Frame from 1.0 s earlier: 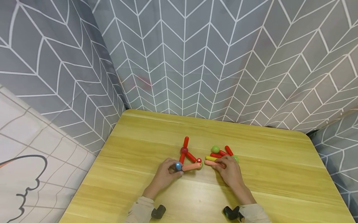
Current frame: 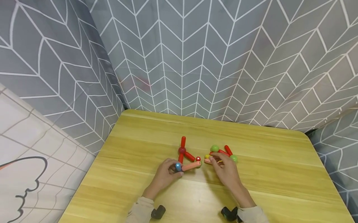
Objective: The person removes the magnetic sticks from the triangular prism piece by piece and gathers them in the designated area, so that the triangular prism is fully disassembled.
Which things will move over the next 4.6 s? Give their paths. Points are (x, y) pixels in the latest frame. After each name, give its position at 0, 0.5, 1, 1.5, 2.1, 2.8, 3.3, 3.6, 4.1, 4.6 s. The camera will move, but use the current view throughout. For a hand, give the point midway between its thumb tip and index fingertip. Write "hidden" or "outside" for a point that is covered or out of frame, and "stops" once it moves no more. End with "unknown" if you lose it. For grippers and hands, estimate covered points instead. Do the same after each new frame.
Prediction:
long pink magnetic stick: (191, 166) (191, 166) (191, 165) (193, 169) (193, 171) (193, 173) (191, 174) stops
right hand: (208, 158) (199, 163) (197, 164) (193, 170) (189, 173) (185, 175) (182, 175) stops

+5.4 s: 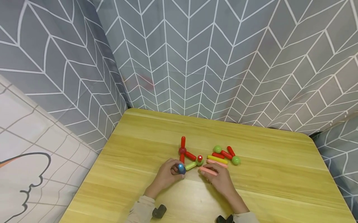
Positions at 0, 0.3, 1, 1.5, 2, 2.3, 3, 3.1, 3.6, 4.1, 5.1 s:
long pink magnetic stick: (209, 171) (212, 169) (216, 169) (216, 169) (216, 168) (216, 167) hidden hidden hidden (217, 165) (217, 165)
short red magnetic stick: (200, 159) (200, 159) (199, 158) (200, 158) (199, 159) (200, 161) (200, 163) (200, 163) (200, 162) (202, 162) (208, 168)
short red magnetic stick: (183, 142) (183, 142) (183, 141) (184, 140) (186, 139) (189, 140) stops
right hand: (200, 170) (206, 168) (211, 169) (212, 170) (213, 169) (214, 168) (208, 161) (204, 159) (196, 164) (198, 164) (203, 169)

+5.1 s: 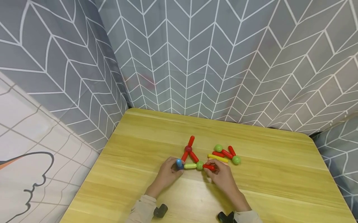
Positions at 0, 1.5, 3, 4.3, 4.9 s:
short red magnetic stick: (209, 167) (209, 170) (216, 172) stops
short red magnetic stick: (191, 141) (191, 141) (192, 141) (192, 142) (199, 147)

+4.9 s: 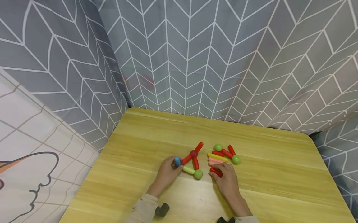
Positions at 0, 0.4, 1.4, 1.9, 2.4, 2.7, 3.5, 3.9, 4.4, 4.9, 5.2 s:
magnetic triangle of sticks and balls: (190, 165) (189, 171) (186, 173) stops
short red magnetic stick: (199, 147) (204, 158) (204, 166) (205, 168) (205, 170) (204, 170) (204, 171) (205, 170) (205, 170) (209, 170) (212, 171)
right hand: (209, 171) (210, 171) (201, 167) (198, 171) (197, 171) (196, 172) (196, 172) (196, 171) (197, 171) (200, 170) (204, 170)

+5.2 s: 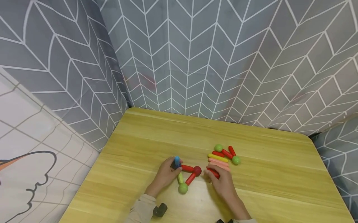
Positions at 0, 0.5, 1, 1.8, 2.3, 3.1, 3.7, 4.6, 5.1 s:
magnetic triangle of sticks and balls: (186, 175) (186, 175) (186, 174) (187, 175) (187, 176) (183, 180) stops
short blue magnetic stick: (177, 160) (177, 160) (177, 160) (177, 160) (178, 160) (183, 161) (187, 163) (190, 167) (194, 169)
right hand: (205, 171) (209, 171) (212, 175) (213, 176) (213, 175) (207, 171) (189, 165) (185, 169) (188, 171)

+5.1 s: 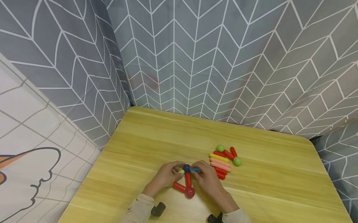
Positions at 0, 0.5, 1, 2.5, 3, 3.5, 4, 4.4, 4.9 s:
short blue magnetic stick: (196, 169) (197, 170) (197, 170) (198, 172) (206, 172) (213, 174) (217, 179) stops
right hand: (189, 171) (189, 171) (189, 171) (191, 173) (200, 171) (208, 174) (213, 180) (214, 182) (216, 182)

